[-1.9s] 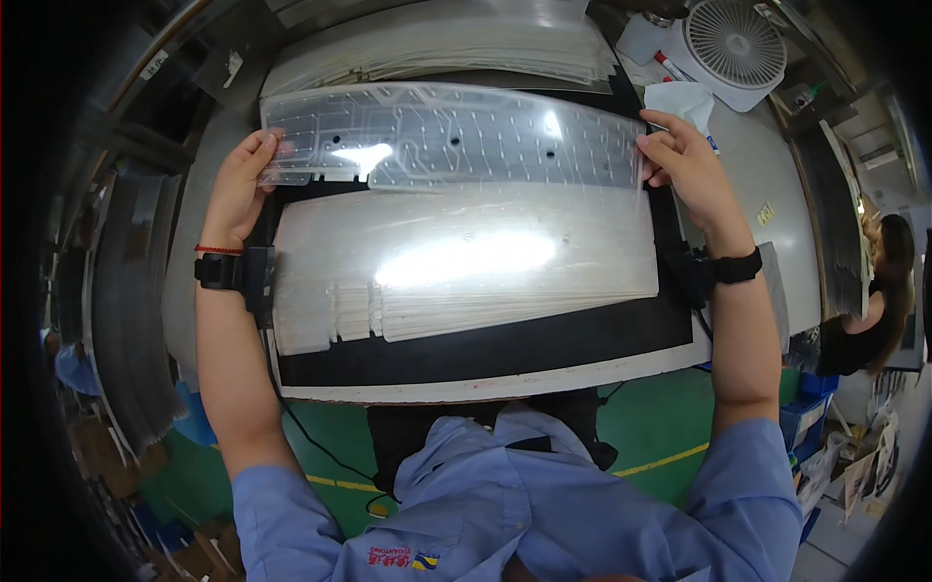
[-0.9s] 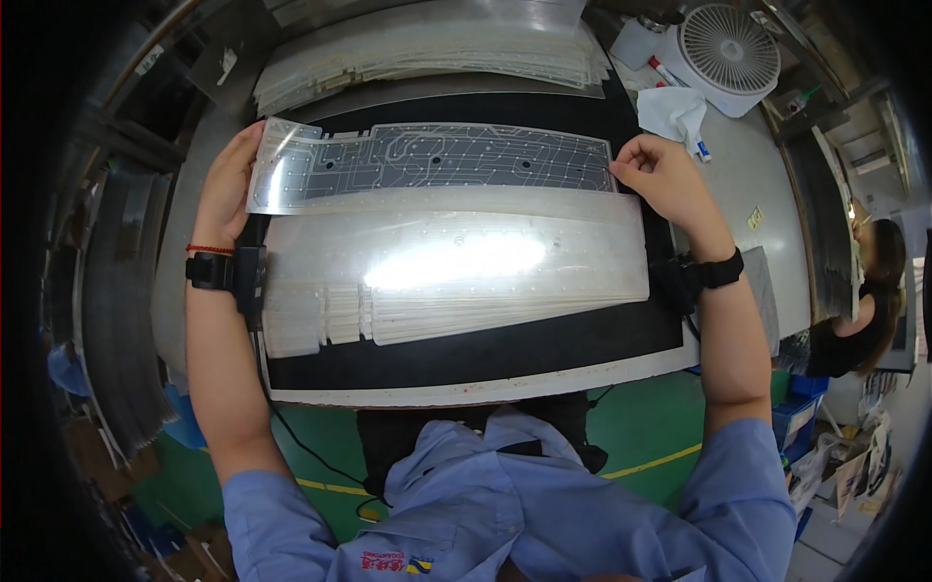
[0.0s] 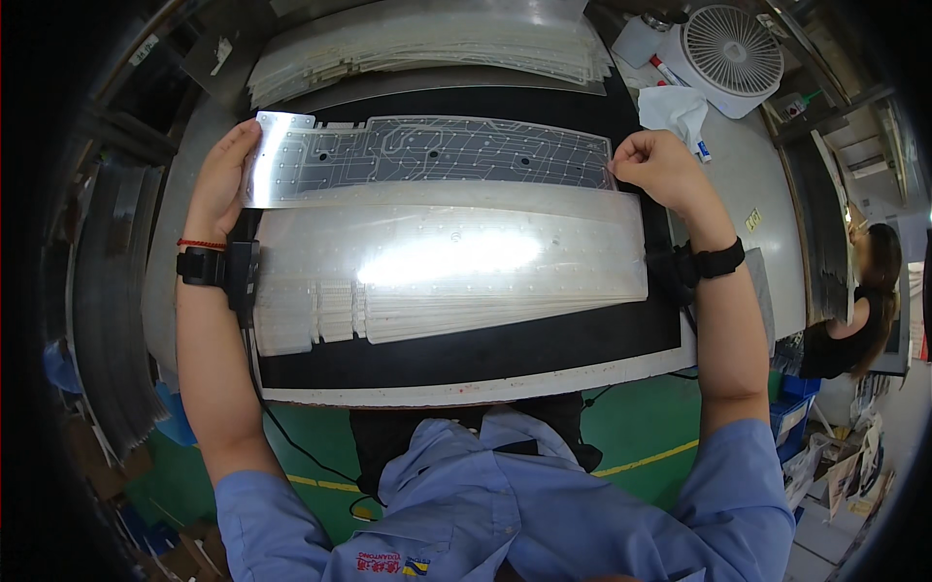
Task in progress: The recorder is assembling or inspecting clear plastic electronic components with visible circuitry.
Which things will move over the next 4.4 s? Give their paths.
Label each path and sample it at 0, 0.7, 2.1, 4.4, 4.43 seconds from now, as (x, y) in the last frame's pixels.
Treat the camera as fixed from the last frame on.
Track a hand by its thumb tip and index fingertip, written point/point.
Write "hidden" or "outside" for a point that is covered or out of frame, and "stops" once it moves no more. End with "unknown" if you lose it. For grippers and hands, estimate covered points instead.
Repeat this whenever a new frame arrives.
clear plastic circuit sheet: (430, 157) (429, 158) (437, 152) (440, 120) (440, 120)
right hand: (615, 168)/(619, 169) (613, 167)/(622, 172) (657, 111)/(624, 121) (622, 146)/(616, 115) (623, 146)/(616, 116)

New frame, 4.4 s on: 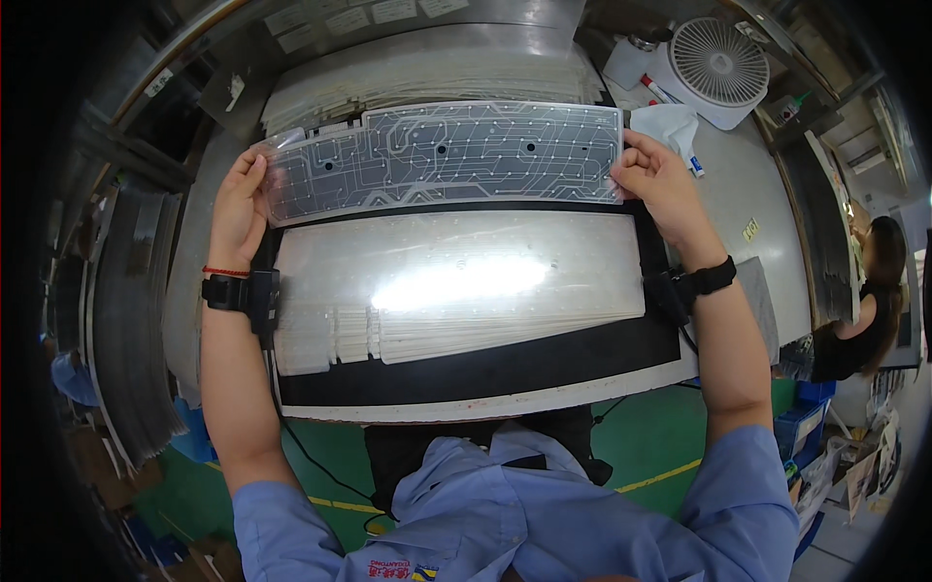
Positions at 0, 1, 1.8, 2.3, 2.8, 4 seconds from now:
clear plastic circuit sheet: (443, 154) (452, 148) (444, 175) hidden hidden hidden
clear plastic circuit sheet: hidden hidden hidden (459, 262) (456, 235) (457, 171)
left hand: (259, 157)/(271, 149) (257, 157)/(265, 148) (273, 162)/(287, 156) (251, 151)/(267, 137) (277, 159)/(295, 152) (281, 163)/(293, 163)
right hand: (616, 169)/(608, 140) (633, 149)/(627, 157) (649, 137)/(633, 139) (604, 207)/(604, 191) (614, 184)/(608, 182) (633, 148)/(625, 151)

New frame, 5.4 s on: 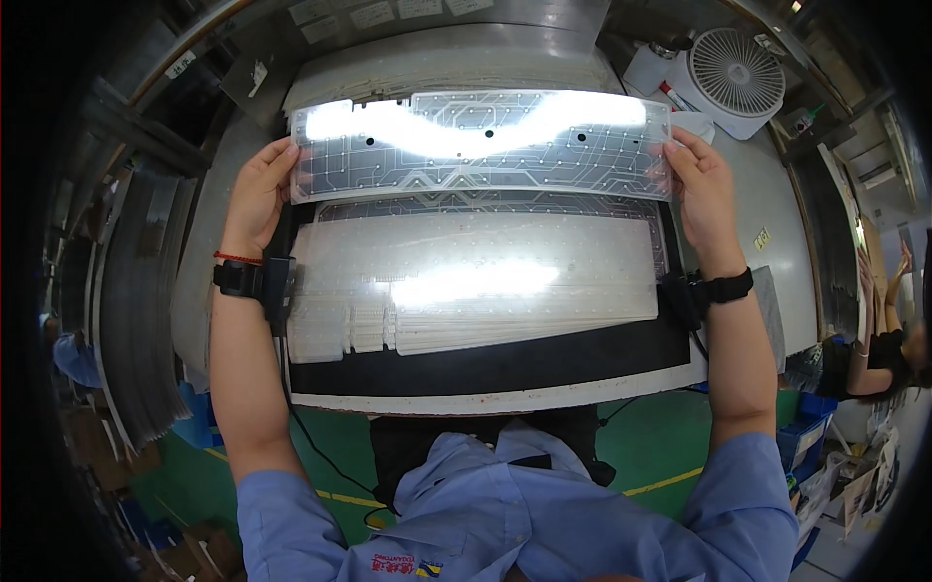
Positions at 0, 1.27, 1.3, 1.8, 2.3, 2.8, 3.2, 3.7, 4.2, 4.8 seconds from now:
clear plastic circuit sheet: (485, 141) (501, 134) (501, 134) (503, 122) (506, 118) (508, 120) (506, 118) stops
left hand: (292, 147)/(307, 136) (302, 144)/(327, 138) (302, 145)/(327, 138) (317, 154)/(327, 145) (313, 147)/(326, 141) (324, 156)/(330, 147) (332, 172)/(332, 153) (331, 167)/(331, 152) (328, 165)/(330, 151) (313, 150)/(327, 146)
right hand: (672, 142)/(662, 134) (687, 143)/(676, 135) stops

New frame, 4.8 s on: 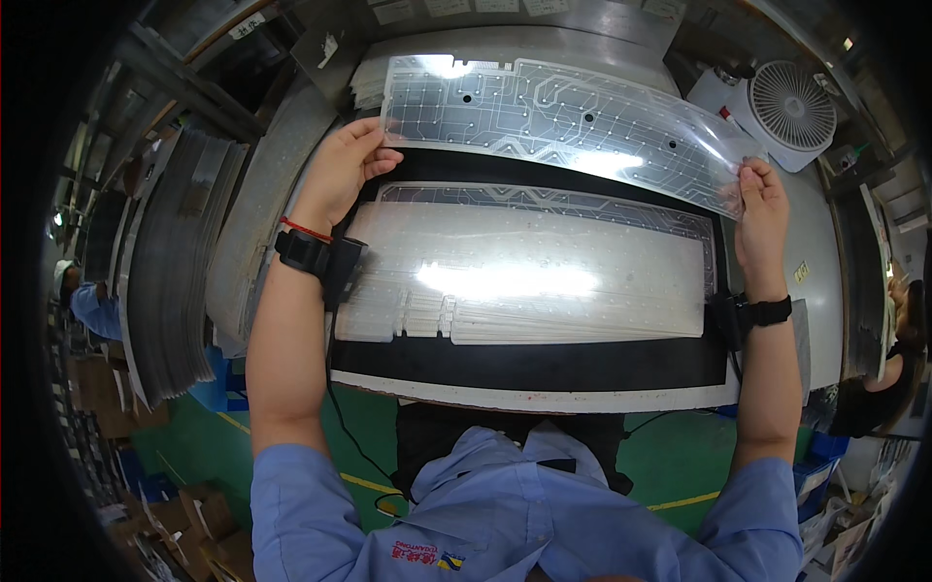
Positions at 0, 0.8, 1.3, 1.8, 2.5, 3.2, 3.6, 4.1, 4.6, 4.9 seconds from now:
clear plastic circuit sheet: (575, 116) (574, 118) (542, 189) (531, 65) (514, 72) (511, 52) (512, 51) (510, 49) (507, 56) (506, 59)
left hand: (381, 129)/(394, 126) (382, 133)/(384, 121) (374, 135)/(395, 142) (340, 120)/(353, 105) (336, 117)/(336, 103) (334, 120)/(339, 108) (338, 116)/(343, 106) (335, 117)/(342, 106) (335, 110)/(342, 97) (323, 109)/(332, 94)
right hand: (746, 168)/(740, 160) (758, 167)/(746, 157) (752, 166)/(735, 174) (744, 175)/(735, 165) (724, 164)/(716, 148) (652, 89)/(653, 80) (652, 91)/(651, 94) (659, 92)/(660, 92) (608, 350)/(599, 342) (559, 459)/(562, 448)

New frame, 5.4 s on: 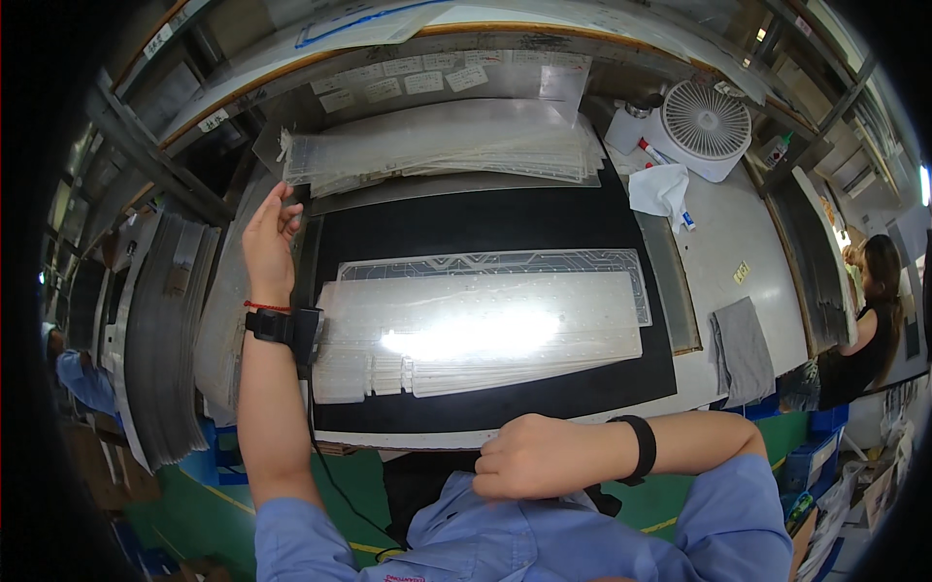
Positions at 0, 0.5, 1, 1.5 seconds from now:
clear plastic circuit sheet: (492, 294) (492, 294) (491, 299) (488, 275)
left hand: (273, 198)/(281, 182) (282, 204)/(289, 198) (295, 203)/(308, 204) (314, 205)/(332, 199)
right hand: (500, 490)/(495, 480) (581, 271)/(569, 251) (619, 269)/(618, 254) (627, 231)/(622, 232)

